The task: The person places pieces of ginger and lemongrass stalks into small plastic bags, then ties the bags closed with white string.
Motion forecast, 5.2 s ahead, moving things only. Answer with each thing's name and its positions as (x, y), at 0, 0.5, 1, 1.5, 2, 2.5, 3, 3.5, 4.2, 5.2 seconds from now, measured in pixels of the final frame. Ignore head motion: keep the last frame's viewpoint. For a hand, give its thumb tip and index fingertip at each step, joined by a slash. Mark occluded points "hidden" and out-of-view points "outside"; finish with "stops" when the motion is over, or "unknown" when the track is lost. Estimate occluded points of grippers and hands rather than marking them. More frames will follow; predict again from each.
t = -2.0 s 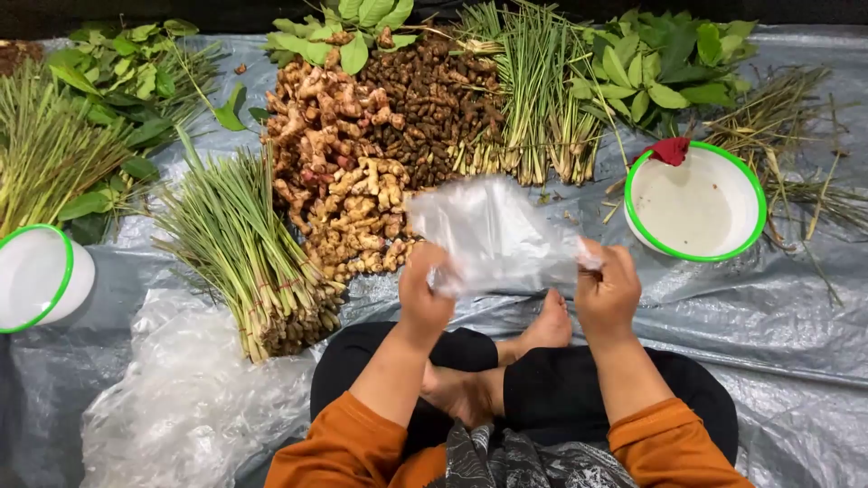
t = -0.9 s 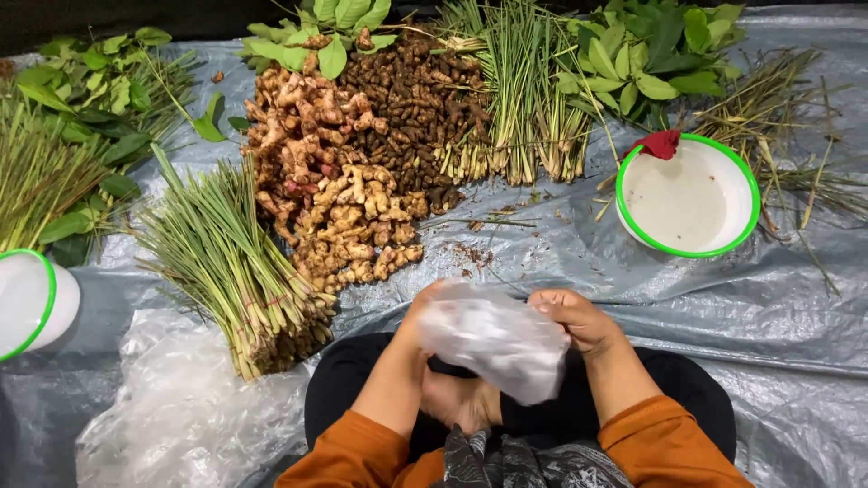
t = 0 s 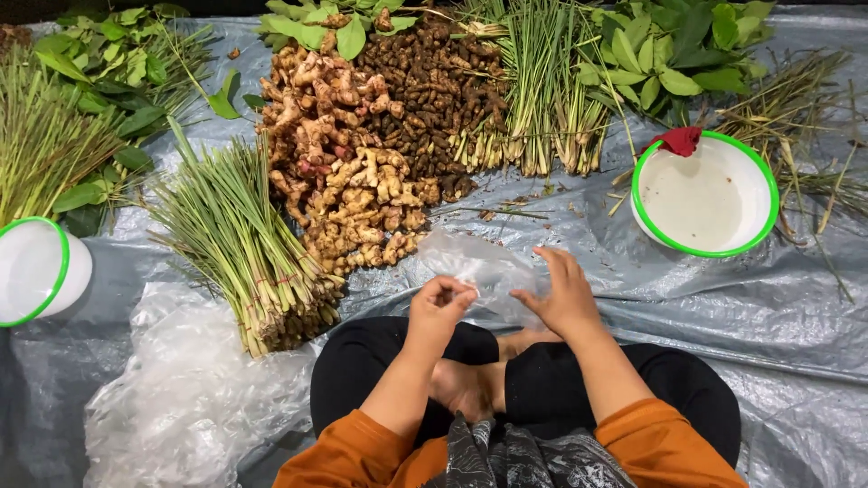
small clear plastic bag: (477, 271) (502, 292) (503, 303) (500, 300) (489, 293) (507, 270) (497, 255) (500, 250) (496, 254) (503, 239)
left hand: (476, 295)/(467, 292) (454, 297)/(465, 302) (455, 294)/(462, 292) (452, 279)/(460, 280) (450, 278)/(438, 265) (481, 271)/(480, 252) (464, 264)/(467, 244) (466, 263)/(474, 246) (489, 280)/(492, 275) (471, 293)/(473, 282)
right hand: (512, 295)/(536, 248) (547, 284)/(545, 277) (548, 277)/(547, 288) (539, 275)/(542, 282) (536, 297)/(514, 289) (543, 275)/(532, 257) (510, 279)/(503, 270) (494, 273)/(487, 256) (497, 273)/(492, 250) (506, 343)/(503, 329)

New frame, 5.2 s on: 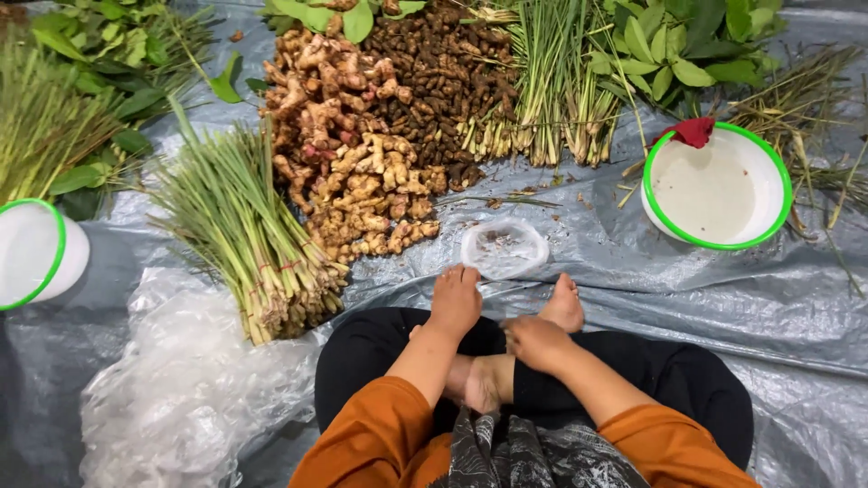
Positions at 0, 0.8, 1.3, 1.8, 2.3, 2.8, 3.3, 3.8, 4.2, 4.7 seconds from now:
large pinkish ginger piece: hidden hidden hidden hidden hidden hidden (337, 83) (365, 101) (541, 212) (517, 225)
left hand: (473, 290)/(475, 279) (465, 262)/(466, 253) (384, 211)/(396, 212) (390, 206)/(396, 204) (387, 205)/(394, 203) (369, 205)/(375, 201) (364, 196)/(369, 197) (373, 198)/(378, 198) (424, 205)/(426, 205) (476, 256)/(480, 252)
right hand: (508, 342)/(504, 328) (486, 335)/(478, 296) (466, 345)/(457, 331) (439, 310)/(431, 303) (412, 297)/(404, 287) (405, 231)/(402, 228) (334, 106)/(316, 88) (374, 118)/(376, 104) (548, 214)/(544, 199) (517, 243)/(524, 219)

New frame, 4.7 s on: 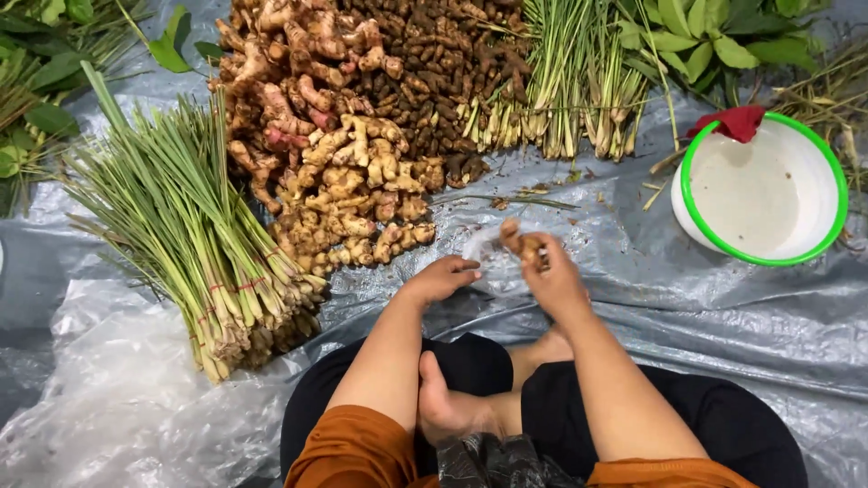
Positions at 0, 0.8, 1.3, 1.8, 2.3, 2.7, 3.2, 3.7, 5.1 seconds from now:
small clear plastic bag: (494, 258) (496, 262) (494, 262) (519, 259) stops
large pinkish ginger piece: (523, 244) (502, 263) (502, 264) (520, 261) stops
yellow ginger piece: hidden hidden hidden (411, 227) (411, 227) (427, 230) (437, 233) (431, 227) (429, 230)
left hand: (477, 281)/(480, 273) (476, 276)/(475, 270) (457, 273)/(451, 254) (363, 249)/(355, 251) (356, 234)/(348, 232) (398, 218)/(393, 205) (374, 216)/(380, 214) (410, 222)/(406, 215) (412, 224)/(399, 220)
right hand: (524, 264)/(531, 236) (521, 287)/(514, 255) (518, 269)/(525, 253) (424, 271)/(423, 250) (428, 228)/(428, 221) (443, 219)/(438, 230) (437, 247)/(449, 226) (459, 260)/(462, 213) (460, 215)/(450, 212)

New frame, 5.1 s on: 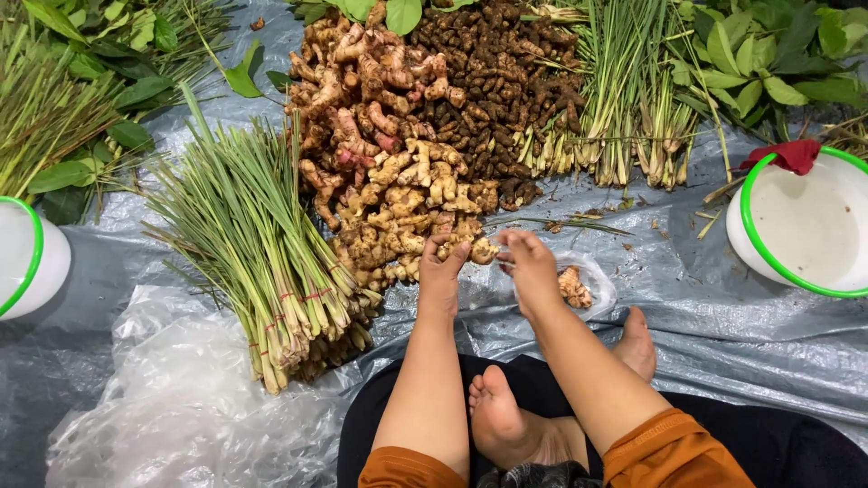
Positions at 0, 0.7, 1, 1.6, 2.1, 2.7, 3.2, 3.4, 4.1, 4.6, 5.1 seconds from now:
small clear plastic bag: (579, 286) (579, 286) (579, 286) (537, 293) (545, 290) stops
large pinkish ginger piece: (572, 287) (572, 287) (572, 287) (562, 289) (553, 291) stops
yellow ginger piece: (481, 249) (491, 250) (595, 262) (538, 280) (535, 281) stops
small yellow ginger piece: (454, 248) (456, 246) (454, 260) (437, 263) stops
small lemongrass bundle: hidden hidden hidden hidden hidden hidden hidden hidden (269, 277) (270, 274) (499, 204)
left hand: (465, 243)/(451, 238) (468, 240)/(459, 234) (493, 258)/(498, 258) (526, 289)/(515, 286) (513, 281)/(511, 275) (447, 282)/(452, 272) (390, 322)/(380, 297) (377, 314)/(384, 297) (339, 301)/(307, 291) (329, 303)/(307, 300) (486, 340)/(476, 316)
right hand: (514, 237)/(504, 232) (479, 260)/(488, 237) (589, 271)/(608, 250) (548, 277)/(561, 277) (571, 286)/(581, 280) (510, 329)/(505, 318) (438, 415)/(436, 407) (438, 415)/(439, 409) (437, 414)/(437, 409) (442, 416)/(442, 412) (534, 355)/(524, 339)

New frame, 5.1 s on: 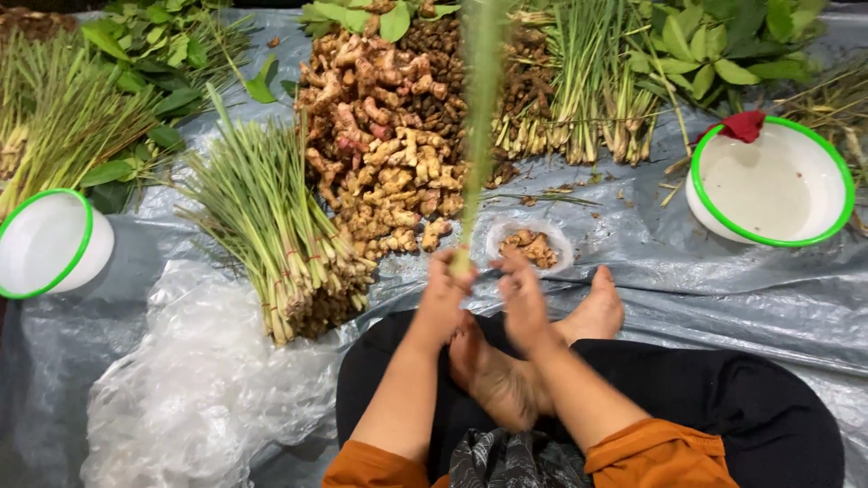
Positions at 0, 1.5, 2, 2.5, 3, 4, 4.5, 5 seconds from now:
small clear plastic bag: (530, 249) (516, 240) (538, 248) (530, 248) (521, 255) (550, 243) (521, 263) (522, 250)
small lemongrass bundle: (477, 156) (452, 208) (454, 229) (439, 236) (419, 245) (439, 216) (438, 213) (445, 210)
sprig of green leaves: hidden hidden hidden (731, 48) (728, 60) (513, 248) (533, 229) (521, 256)
left hand: (469, 273)/(461, 255) (516, 241)/(500, 236) (511, 245)/(495, 240) (504, 248)/(505, 250) (492, 257)/(492, 257) (516, 241)/(505, 246) (513, 245)/(506, 251) (513, 245)/(513, 245)
right hand: (507, 278)/(501, 270) (530, 240)/(520, 224) (600, 175)/(596, 167) (693, 91)/(698, 82) (722, 73)/(723, 62) (547, 282)/(544, 255) (557, 256)/(557, 250) (542, 270)/(532, 247)

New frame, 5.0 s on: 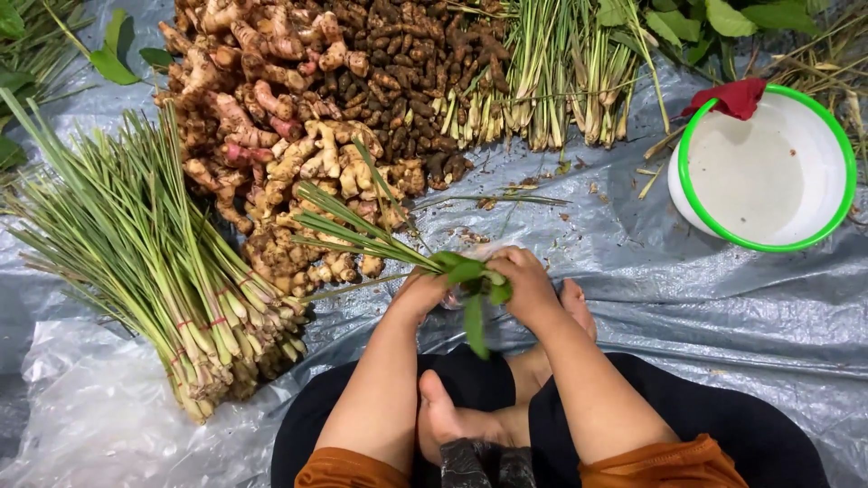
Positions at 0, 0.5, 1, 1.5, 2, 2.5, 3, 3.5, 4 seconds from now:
small clear plastic bag: (475, 278) (489, 270) (488, 269) (485, 271) (480, 293) (474, 304) (467, 319) (471, 314) (476, 324)
small lemongrass bundle: (377, 241) (412, 240) (389, 251) (379, 249) (377, 265) (393, 328) (422, 331) (438, 310) (446, 255)
sprig of green leaves: (475, 287) (487, 287) (484, 284) (481, 282) (475, 295) (477, 326) (466, 335) (477, 335) (483, 327)
left hand: (464, 279)/(464, 272) (487, 303)/(475, 258) (474, 271)/(461, 268) (466, 274)/(455, 268) (461, 288)/(455, 280) (454, 325)/(447, 301) (447, 359)/(455, 336) (457, 333)/(457, 343) (452, 338)/(441, 328)
right hand: (499, 293)/(486, 269) (510, 278)/(504, 264) (512, 282)/(511, 283) (506, 281)/(518, 271) (516, 298)/(512, 273) (508, 327)/(497, 318) (488, 323)/(472, 315) (506, 311)/(498, 312) (502, 310)/(512, 277)

